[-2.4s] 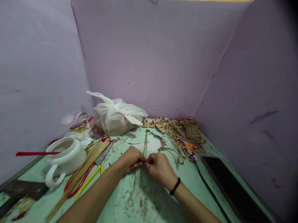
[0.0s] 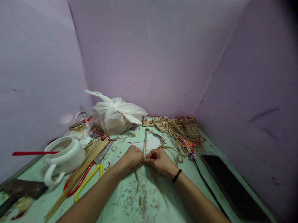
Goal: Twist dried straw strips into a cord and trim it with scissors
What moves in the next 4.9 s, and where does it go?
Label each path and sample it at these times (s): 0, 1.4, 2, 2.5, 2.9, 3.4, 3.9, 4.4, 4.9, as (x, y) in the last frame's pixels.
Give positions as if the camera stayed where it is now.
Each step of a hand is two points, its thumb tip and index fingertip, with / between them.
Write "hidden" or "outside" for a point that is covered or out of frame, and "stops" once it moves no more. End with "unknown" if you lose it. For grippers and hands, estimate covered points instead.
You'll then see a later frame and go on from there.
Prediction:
dried straw strip: hidden hidden hidden hidden hidden (96, 165) (130, 172) (125, 176) (126, 184)
left hand: (143, 161)/(144, 163) (145, 162)/(143, 162) (144, 163)/(144, 164) (111, 137)/(111, 138) (106, 144)/(102, 144) (115, 142)/(114, 144) (131, 163)/(134, 167) (140, 162)/(137, 166) (142, 162)/(143, 164)
right hand: (146, 162)/(147, 162) (149, 168)/(148, 173) (147, 161)/(150, 164) stops

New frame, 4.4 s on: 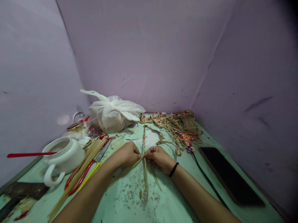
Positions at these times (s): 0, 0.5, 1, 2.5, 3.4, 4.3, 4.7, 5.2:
dried straw strip: (125, 172) (126, 180) (128, 178) (162, 190) (160, 187) (158, 180) (158, 183) (160, 188)
left hand: (139, 157)/(136, 162) (141, 158)/(142, 159) (142, 157)/(140, 158) (145, 158)/(143, 158) (142, 158)/(141, 159) (142, 158)/(139, 159) stops
right hand: (146, 157)/(147, 159) (145, 157)/(147, 159) (145, 157)/(145, 158) (148, 156)/(151, 160) (142, 156)/(143, 159) (155, 184)/(163, 191) (157, 189)/(165, 195) (156, 158)/(156, 155)

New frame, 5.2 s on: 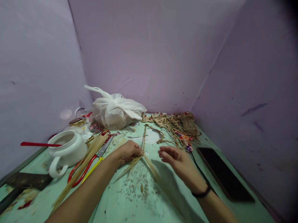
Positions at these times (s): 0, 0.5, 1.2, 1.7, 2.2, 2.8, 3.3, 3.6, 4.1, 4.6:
dried straw strip: (161, 183) (157, 185) (155, 185) (156, 189) (156, 191) (157, 192) (156, 192) (157, 192) (158, 191) (161, 186)
dried straw strip: (118, 146) (118, 146) (116, 147) (128, 167) (123, 170) (125, 173) (127, 172) (146, 182) (149, 184) (157, 182)
left hand: (143, 154)/(140, 154) (142, 155)/(142, 156) (118, 143)/(118, 143) (136, 155)/(137, 157) (142, 153)/(139, 156) (142, 154)/(138, 156) (143, 155)/(138, 156) (143, 154)/(143, 158) (145, 155)/(143, 153) (145, 157)/(143, 158)
right hand: (157, 155)/(157, 152) (144, 154)/(145, 157) (143, 153)/(145, 155) (144, 153)/(145, 155) (143, 153)/(145, 155) (143, 153)/(145, 155) (143, 154)/(145, 155) (144, 153)/(144, 155) (145, 154)/(146, 155) (146, 155)/(146, 158)

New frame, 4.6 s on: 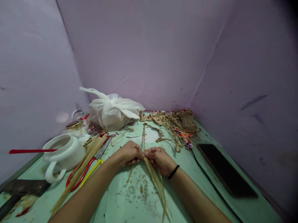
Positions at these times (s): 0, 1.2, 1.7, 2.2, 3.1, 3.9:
left hand: (144, 157)/(142, 158) (143, 154)/(137, 154) (140, 155)/(139, 156) (139, 157)/(138, 159) (145, 163)/(144, 163) (140, 160)/(141, 162)
right hand: (145, 155)/(145, 158) (144, 160)/(141, 164) (145, 153)/(145, 158) (141, 156)/(143, 161) (143, 158)/(145, 158) (150, 160)/(148, 163)

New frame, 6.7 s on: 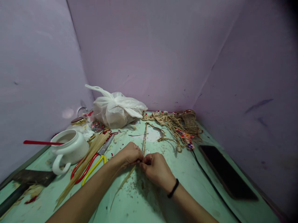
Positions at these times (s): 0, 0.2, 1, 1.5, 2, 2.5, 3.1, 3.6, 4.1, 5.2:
right hand: (143, 164)/(143, 169) (146, 152)/(149, 157) (145, 159)/(145, 160) (144, 160)/(145, 159) (149, 165)/(149, 169) (145, 155)/(147, 159) (143, 161)/(145, 163) (141, 160)/(145, 165) (142, 160)/(145, 165) (143, 162)/(145, 164)

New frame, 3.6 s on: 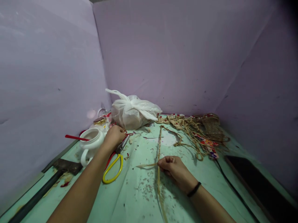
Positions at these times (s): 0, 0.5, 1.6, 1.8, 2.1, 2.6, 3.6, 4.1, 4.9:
dried straw strip: hidden hidden hidden (121, 143) (149, 165) (153, 164) (137, 176) (138, 180) (154, 188)
left hand: (123, 136)/(124, 136) (127, 142)/(132, 139) (126, 136)/(120, 139) (128, 134)/(124, 139) (144, 166)/(148, 167) (156, 161)/(155, 165) (156, 163)/(156, 164) (157, 164)/(158, 169) (158, 164)/(159, 165)

